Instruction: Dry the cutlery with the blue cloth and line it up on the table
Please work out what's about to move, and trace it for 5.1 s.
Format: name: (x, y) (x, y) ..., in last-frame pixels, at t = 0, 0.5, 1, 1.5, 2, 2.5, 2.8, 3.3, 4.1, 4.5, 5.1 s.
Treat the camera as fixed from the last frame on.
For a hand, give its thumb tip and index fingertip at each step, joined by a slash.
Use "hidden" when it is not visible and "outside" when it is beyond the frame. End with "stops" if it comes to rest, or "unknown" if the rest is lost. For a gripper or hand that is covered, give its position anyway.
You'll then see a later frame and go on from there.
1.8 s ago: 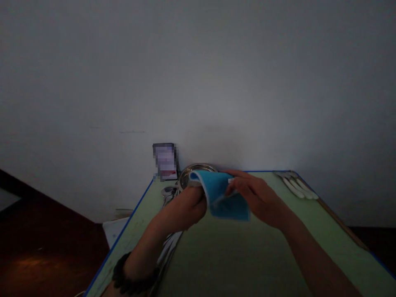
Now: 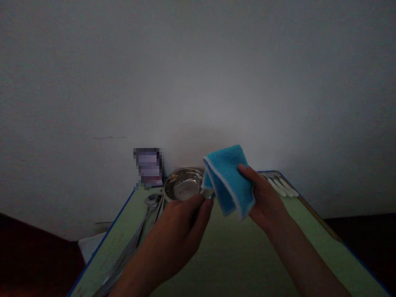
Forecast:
blue cloth: (229, 178) (250, 162) (244, 161) (239, 144) (230, 150) (240, 143) (226, 151) (225, 189) (236, 149) (223, 149) (227, 151)
round steel spoon: (210, 196) (238, 204) (227, 191) (223, 165) (226, 168) (229, 170) (214, 171) (216, 169) (221, 166) (220, 166) (217, 168)
left hand: (213, 205)/(208, 222) (237, 222)/(233, 236) (223, 200)/(220, 220) (220, 170)/(217, 186) (212, 174)/(212, 184) (229, 178)/(231, 188) (213, 176)/(211, 188) (204, 185)/(200, 198) (218, 169)/(216, 181) (213, 167)/(210, 180) (216, 171)/(215, 188)
right hand: (240, 166)/(233, 163) (257, 156)/(247, 169) (244, 158)/(243, 159) (237, 142)/(233, 150) (227, 155)/(230, 143) (240, 143)/(235, 150) (228, 149)/(228, 160) (225, 190)/(225, 191) (237, 146)/(231, 158) (223, 149)/(220, 151) unknown

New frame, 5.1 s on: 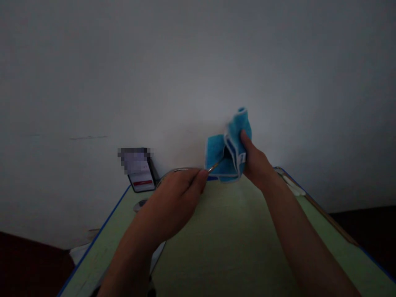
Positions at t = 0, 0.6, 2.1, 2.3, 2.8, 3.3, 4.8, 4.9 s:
blue cloth: (224, 148) (229, 150) (235, 188) (236, 188) (239, 182) (227, 187) (225, 172) (223, 172)
round steel spoon: (212, 168) (204, 166) (211, 182) (210, 180) (192, 162) (183, 147) (204, 177) (204, 177)
left hand: (210, 173)/(209, 193) (202, 168)/(197, 190) (207, 179)/(199, 199) (206, 179)/(200, 198) (197, 172)/(191, 188) (207, 172)/(189, 175) (204, 178)/(200, 193) (204, 179)/(199, 193)

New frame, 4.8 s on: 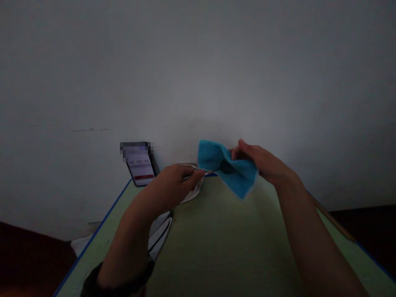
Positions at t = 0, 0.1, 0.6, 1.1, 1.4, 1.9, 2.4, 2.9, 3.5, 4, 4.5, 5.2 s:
blue cloth: (227, 167) (226, 166) (228, 175) (224, 161) (232, 197) (235, 203) (239, 201) (235, 186) (233, 187) (229, 188) (228, 199) (240, 197)
round steel spoon: (207, 171) (207, 171) (211, 171) (209, 166) (210, 185) (207, 183) (209, 185) (210, 174) (207, 173) (206, 175) (206, 184) (215, 184)
left hand: (207, 171)/(202, 187) (206, 172)/(201, 187) (206, 174)/(199, 187) (206, 170)/(196, 190) (212, 172)/(199, 191) (200, 166)/(195, 190) (206, 171)/(200, 188) (189, 169)/(184, 181) (190, 170)/(185, 181) (195, 171)/(186, 183) (210, 177)/(204, 190) (213, 176)/(209, 190)
right hand: (238, 144)/(234, 158) (239, 144)/(231, 160) (228, 178)/(220, 167) (230, 152)/(227, 158) (231, 195)/(228, 194) (218, 191)/(224, 197) (221, 189)/(222, 194) (235, 189)/(222, 179) (227, 179)/(223, 181) (222, 180)/(217, 179) (215, 193)/(220, 195) (226, 190)/(225, 191)

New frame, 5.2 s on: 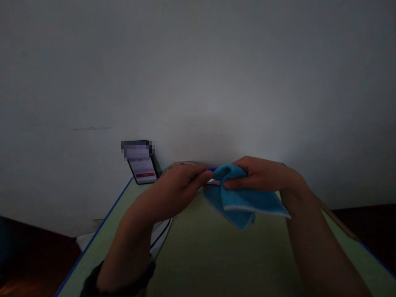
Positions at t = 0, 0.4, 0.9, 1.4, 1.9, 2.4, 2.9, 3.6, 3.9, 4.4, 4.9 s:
blue cloth: (241, 196) (242, 185) (236, 172) (229, 172) (229, 192) (222, 147) (224, 191) (224, 155) (229, 154) (244, 204) (236, 181)
round steel spoon: (215, 182) (209, 174) (212, 173) (203, 171) (202, 179) (204, 158) (203, 179) (203, 161) (212, 162) (212, 184) (209, 172)
left hand: (213, 175)/(209, 189) (191, 170)/(188, 182) (206, 180)/(201, 194) (195, 175)/(192, 188) (192, 181)/(186, 192) (203, 161)/(195, 173) (194, 180)/(185, 190) (201, 163)/(193, 179) (210, 168)/(204, 181) (204, 182)/(198, 191) (205, 172)/(202, 185)
right hand: (227, 188)/(225, 190) (234, 179)/(235, 182) (227, 166)/(226, 162) (223, 162)/(219, 165) (216, 184)/(214, 184) (228, 136)/(220, 140) (219, 187)/(214, 185) (224, 140)/(222, 149) (232, 140)/(228, 151) (227, 198)/(221, 195) (225, 170)/(221, 169)

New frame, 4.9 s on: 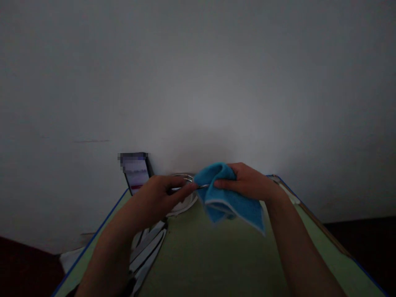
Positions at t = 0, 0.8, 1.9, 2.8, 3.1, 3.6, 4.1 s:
blue cloth: (226, 196) (238, 199) (232, 212) (217, 162) (226, 156) (216, 179) (211, 202)
round steel spoon: (202, 186) (209, 187) (205, 199) (205, 178) (210, 173) (211, 165) (195, 184)
left hand: (197, 188)/(195, 200) (204, 190)/(196, 203) (200, 198)/(188, 213) (208, 184)/(201, 205) (201, 199)/(199, 212) (196, 192)/(194, 204) (189, 180)/(185, 190)
right hand: (216, 185)/(214, 184) (228, 187)/(223, 191) (221, 208)/(219, 207) (218, 153)/(215, 159) (226, 148)/(222, 154) (208, 164)/(211, 173) (196, 190)/(199, 193)

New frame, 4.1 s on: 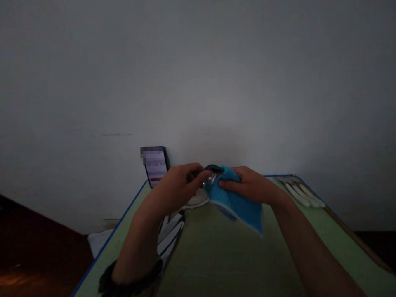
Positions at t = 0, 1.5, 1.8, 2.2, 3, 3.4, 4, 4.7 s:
blue cloth: (234, 197) (257, 201) (247, 203) (247, 198) (248, 202) (240, 198) (237, 186) (240, 162)
round steel spoon: (218, 178) (229, 182) (226, 183) (222, 176) (223, 185) (223, 172) (224, 174) (225, 176)
left hand: (213, 173)/(207, 184) (209, 167)/(207, 178) (221, 171)/(219, 180) (199, 158)/(197, 171) (220, 174)/(218, 185) (222, 173)/(216, 184) (223, 173)/(213, 186) (226, 193)/(221, 208)
right hand: (219, 184)/(220, 188) (241, 189)/(243, 198) (229, 188)/(233, 195) (236, 190)/(234, 192) (229, 190)/(233, 196) (228, 184)/(232, 189) (228, 176)/(227, 179) (244, 148)/(240, 148)

